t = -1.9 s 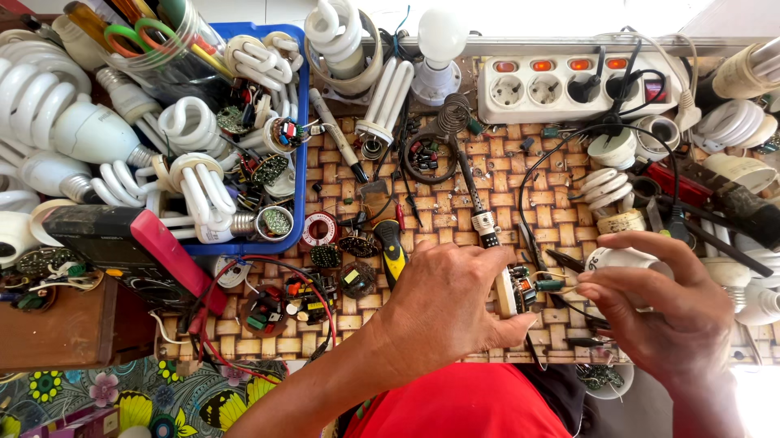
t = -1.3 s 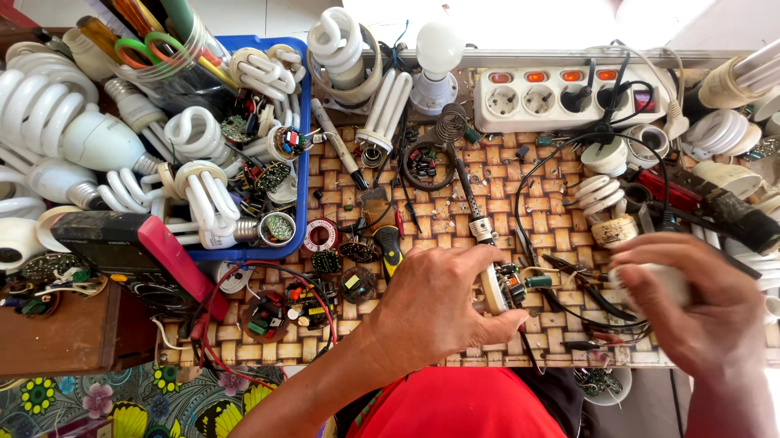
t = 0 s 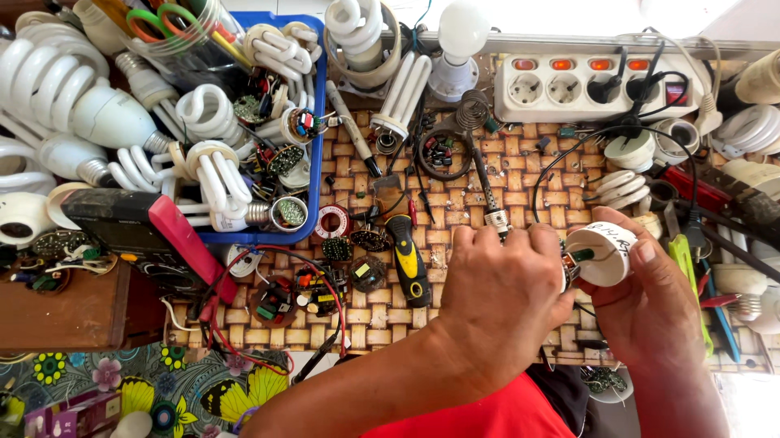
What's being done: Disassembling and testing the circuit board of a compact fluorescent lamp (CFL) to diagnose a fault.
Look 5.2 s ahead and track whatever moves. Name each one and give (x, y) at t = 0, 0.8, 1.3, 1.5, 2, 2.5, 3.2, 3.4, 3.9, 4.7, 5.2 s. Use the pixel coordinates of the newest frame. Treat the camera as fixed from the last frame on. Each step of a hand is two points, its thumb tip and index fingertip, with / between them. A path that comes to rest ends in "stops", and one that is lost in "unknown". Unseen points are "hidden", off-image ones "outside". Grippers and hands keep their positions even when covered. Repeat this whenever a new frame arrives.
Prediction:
spiral CFL tube with attached circuit board: (565, 266) (566, 276) (553, 274) (548, 275) (535, 283) (539, 328) (533, 343) (530, 347) (527, 345) (520, 357) (529, 357)
white plastic lamp base housing with handwriting: (602, 253) (582, 260) (576, 264) (576, 262) (572, 270) (582, 291) (569, 279) (567, 281) (565, 282) (567, 295) (581, 290)
left hand: (573, 298)/(537, 256) (560, 284)/(542, 253) (575, 309)/(547, 245) (594, 297)/(549, 233) (591, 344)/(554, 245) (610, 354)/(583, 278) (558, 292)/(568, 286) (576, 333)/(541, 289) (549, 292)/(563, 296) (546, 318)/(553, 305) (563, 313)/(567, 289)
right hand: (644, 248)/(602, 215) (589, 271)/(572, 231) (582, 283)/(576, 236) (580, 278)/(577, 233) (600, 281)/(570, 237) (622, 306)/(579, 245) (608, 289)/(560, 243) (603, 291)/(554, 248) (597, 293)/(549, 253) (606, 316)/(545, 259) (638, 315)/(557, 251)

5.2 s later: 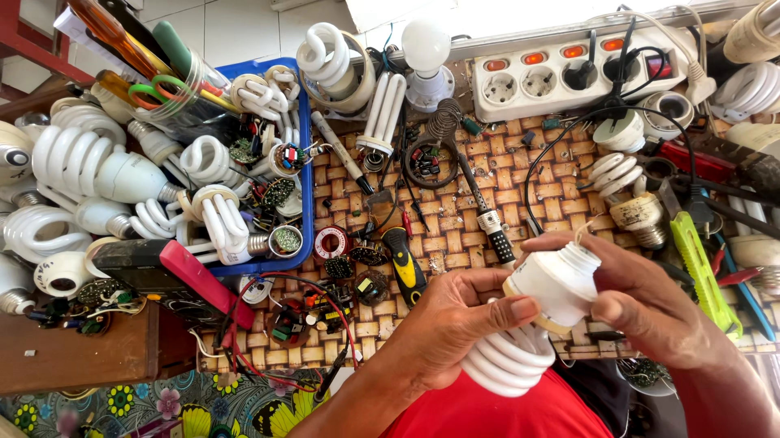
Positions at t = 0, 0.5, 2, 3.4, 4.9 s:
spiral CFL tube with attached circuit board: (509, 355) (526, 351) (511, 301) (522, 311) (491, 321)
white plastic lamp base housing with handwriting: (555, 283) (573, 277) (546, 255) (541, 247) (507, 258)
left hand: (532, 309)/(546, 283) (551, 303)/(560, 292) (555, 286)/(513, 237) (543, 273)/(534, 216) (497, 278)/(500, 231)
right hand: (604, 303)/(534, 247) (611, 296)/(549, 256) (519, 293)/(558, 220) (551, 291)/(520, 223) (522, 306)/(515, 225)

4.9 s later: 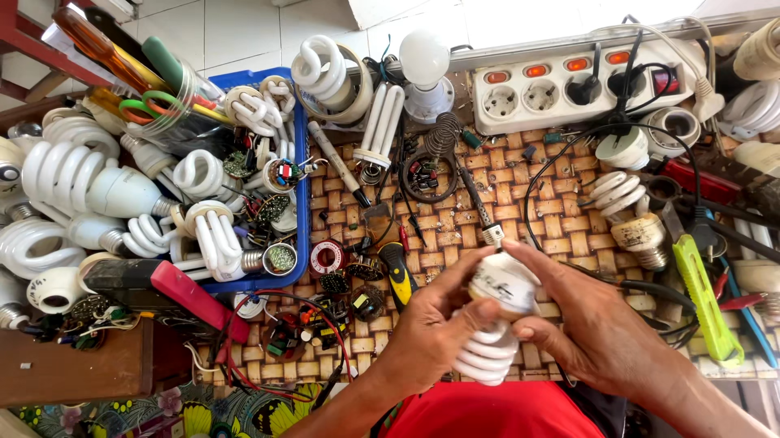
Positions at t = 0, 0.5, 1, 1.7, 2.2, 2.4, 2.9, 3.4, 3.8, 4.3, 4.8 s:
spiral CFL tube with attached circuit board: (487, 348) (467, 364) (457, 362) (465, 373) (475, 377) (480, 377) (483, 382) (490, 379) (485, 388) (486, 396) (488, 400)
white plastic lamp base housing with handwriting: (506, 281) (482, 290) (483, 294) (490, 301) (491, 303) (497, 304) (505, 306) (510, 307) (511, 310) (514, 317) (517, 323)
left hand: (495, 306)/(499, 253) (466, 316)/(471, 260) (479, 332)/(483, 287) (481, 337)/(492, 298) (486, 341)/(485, 297) (491, 344)/(495, 304) (488, 329)/(497, 327) (494, 333)/(497, 305) (482, 330)/(511, 317) (476, 328)/(528, 338) (474, 329)/(519, 332)
right hand: (520, 332)/(514, 246) (511, 324)/(487, 269) (519, 313)/(495, 276) (507, 355)/(495, 279) (509, 355)/(491, 283) (518, 355)/(493, 288) (539, 329)/(502, 288) (545, 326)/(509, 289) (550, 328)/(515, 296) (558, 334)/(521, 305) (560, 342)/(525, 314)

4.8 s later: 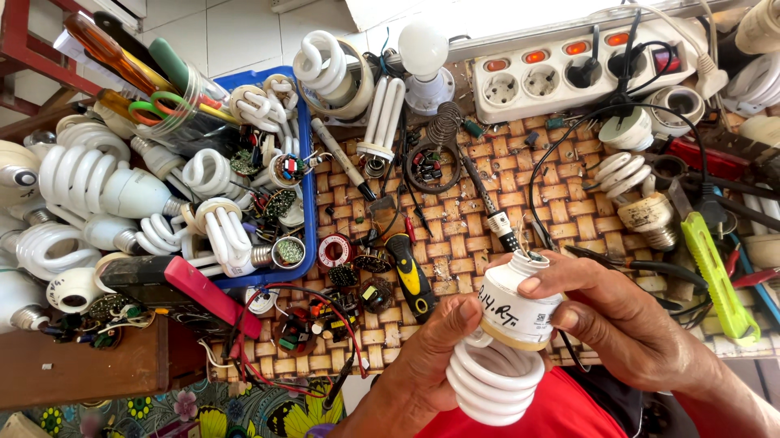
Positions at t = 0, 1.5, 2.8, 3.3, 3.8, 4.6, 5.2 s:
spiral CFL tube with attached circuit board: (495, 378) (493, 383) (492, 394) (486, 387) (483, 406) (495, 425) (498, 434)
white plastic lamp base housing with handwriting: (520, 301) (515, 306) (503, 316) (499, 314) (502, 339) (513, 357) (517, 370)
left hand: (479, 309)/(524, 311) (466, 306)/(540, 299) (492, 365)/(495, 282) (495, 359)/(482, 288) (501, 373)/(507, 343) (511, 393)/(517, 362) (523, 415)/(522, 368)
right hand: (564, 316)/(528, 291) (535, 369)/(516, 293) (538, 333)/(503, 307) (532, 331)/(496, 299) (536, 365)/(494, 319) (549, 383)/(506, 351) (558, 394)/(510, 366)

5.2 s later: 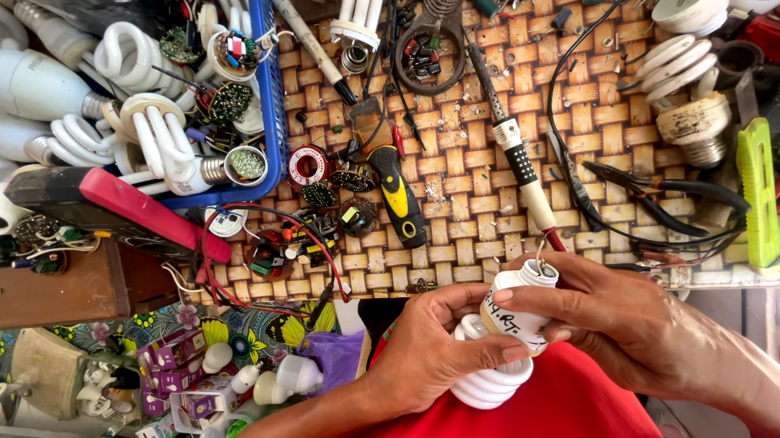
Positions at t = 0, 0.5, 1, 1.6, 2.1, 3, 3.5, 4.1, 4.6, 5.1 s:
spiral CFL tube with attached circuit board: (490, 369) (490, 378) (488, 381) (484, 382) (486, 383) (453, 304) (454, 254) (461, 237) (479, 212) (496, 128)
white plastic lamp base housing with handwriting: (518, 304) (519, 317) (524, 320) (526, 325) (530, 327) (512, 248) (499, 212) (507, 194) (554, 104) (573, 31)
left hand: (522, 352)/(522, 300) (516, 356)/(523, 298) (514, 357)/(523, 299) (508, 357)/(522, 304) (513, 366)/(527, 303) (538, 312)/(456, 237) (457, 249)/(448, 210) (456, 236)/(452, 195) (539, 194)/(485, 105) (558, 154)/(499, 43)
right hand: (564, 330)/(511, 300) (558, 343)/(504, 306) (555, 351)/(509, 311) (541, 383)/(518, 311) (548, 383)/(519, 330) (504, 323)/(530, 226) (477, 251)/(505, 178) (482, 233)/(505, 161) (536, 154)/(551, 50) (638, 38)/outside

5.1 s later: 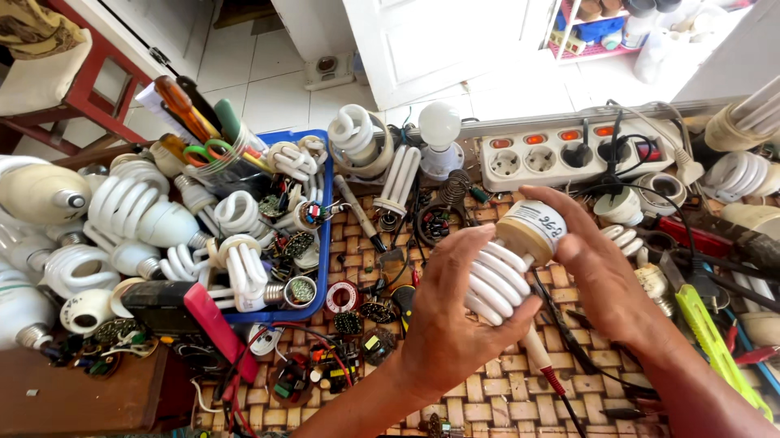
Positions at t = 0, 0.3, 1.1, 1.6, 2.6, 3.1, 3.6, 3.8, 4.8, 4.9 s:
spiral CFL tube with attached circuit board: (492, 280) (482, 268) (497, 299) (492, 300) (495, 301) (489, 303) (488, 307) stops
white plastic lamp base housing with handwriting: (534, 229) (531, 232) (546, 243) (544, 256) (569, 275) (558, 271) (558, 258) (557, 256) (559, 258) (563, 258)
left hand: (535, 300)/(490, 235) (517, 287)/(477, 222) (522, 301)/(512, 242) (524, 303)/(512, 249) (522, 323)/(523, 258) (518, 318)/(514, 262) (513, 317)/(513, 266) stops
right hand: (566, 239)/(524, 194) (567, 232)/(527, 195) (568, 256)/(580, 172) (566, 273)/(550, 209) (594, 309)/(566, 239) (582, 296)/(554, 239) (594, 257)/(548, 230) (599, 249)/(547, 236) (602, 250)/(550, 236) (606, 243)/(552, 238)

